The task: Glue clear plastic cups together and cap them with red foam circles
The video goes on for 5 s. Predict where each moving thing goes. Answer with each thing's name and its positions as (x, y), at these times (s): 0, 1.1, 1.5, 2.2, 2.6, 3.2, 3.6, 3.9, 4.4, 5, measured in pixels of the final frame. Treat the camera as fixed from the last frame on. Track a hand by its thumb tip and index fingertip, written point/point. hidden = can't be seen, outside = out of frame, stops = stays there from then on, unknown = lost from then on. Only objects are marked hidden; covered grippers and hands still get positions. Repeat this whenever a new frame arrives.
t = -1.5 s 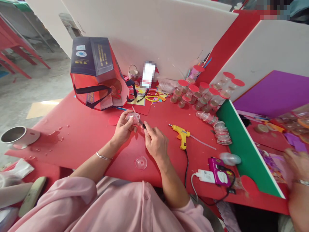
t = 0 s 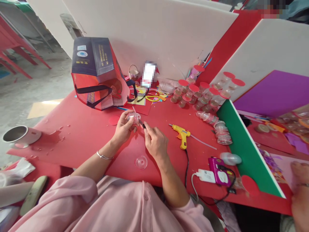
yellow and black utility knife: (145, 128) (145, 127) (146, 127) (145, 127) (147, 127) (145, 127) (146, 127) (146, 126) (144, 127) (152, 123)

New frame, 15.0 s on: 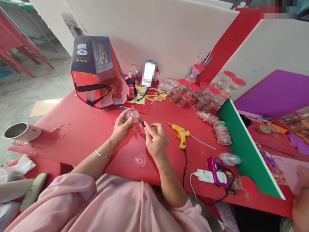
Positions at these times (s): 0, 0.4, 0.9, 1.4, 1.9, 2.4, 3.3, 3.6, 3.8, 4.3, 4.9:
clear plastic cup: (133, 116) (133, 116) (133, 116) (133, 116) (133, 117) (133, 116) (133, 116) (133, 118) (133, 118) (133, 119) (146, 122)
yellow and black utility knife: (146, 126) (150, 125) (148, 125) (146, 126) (149, 126) (147, 126) (147, 127) (145, 127) (145, 127) (145, 127) (157, 131)
left hand: (133, 118)/(132, 110) (132, 118)/(132, 110) (133, 118)/(132, 110) (133, 118)/(132, 110) (133, 118)/(133, 110) (133, 118)/(132, 110) (133, 118)/(132, 109) (136, 123)/(135, 113) (137, 123)/(134, 111) (138, 123)/(135, 113) (152, 128)/(150, 120)
right hand: (147, 129)/(145, 122) (149, 128)/(147, 121) (149, 128)/(147, 122) (147, 129)/(146, 122) (148, 129)/(146, 122) (147, 129)/(146, 122) (147, 129)/(145, 123) (146, 130)/(143, 123) (146, 130)/(143, 123) (146, 130)/(144, 123) (157, 135)/(155, 128)

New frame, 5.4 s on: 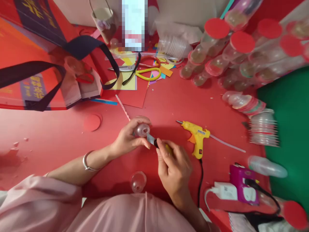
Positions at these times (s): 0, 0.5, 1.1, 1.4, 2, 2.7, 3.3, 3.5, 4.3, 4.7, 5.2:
left hand: (150, 147)/(148, 124) (146, 146)/(147, 123) (148, 145)/(147, 125) (148, 143)/(147, 126) (148, 145)/(148, 125) (149, 145)/(148, 127) (149, 146)/(148, 126) (149, 146)/(148, 128) stops
right hand: (161, 151)/(157, 140) (161, 154)/(158, 140) (162, 155)/(157, 143) stops

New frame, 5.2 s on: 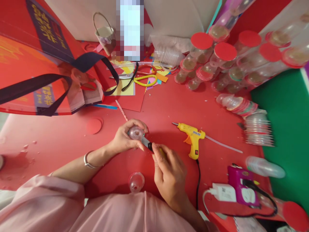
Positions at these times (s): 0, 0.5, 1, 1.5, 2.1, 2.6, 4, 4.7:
yellow and black utility knife: (154, 148) (152, 150) (153, 149) (153, 149) (153, 149) (153, 149) (156, 142) (154, 146)
right hand: (158, 157)/(153, 144) (157, 159)/(152, 145) (158, 158)/(152, 145) (159, 158)/(152, 145) (158, 159)/(152, 145) (159, 159)/(153, 145) (160, 149)/(156, 137) (157, 152)/(152, 142)

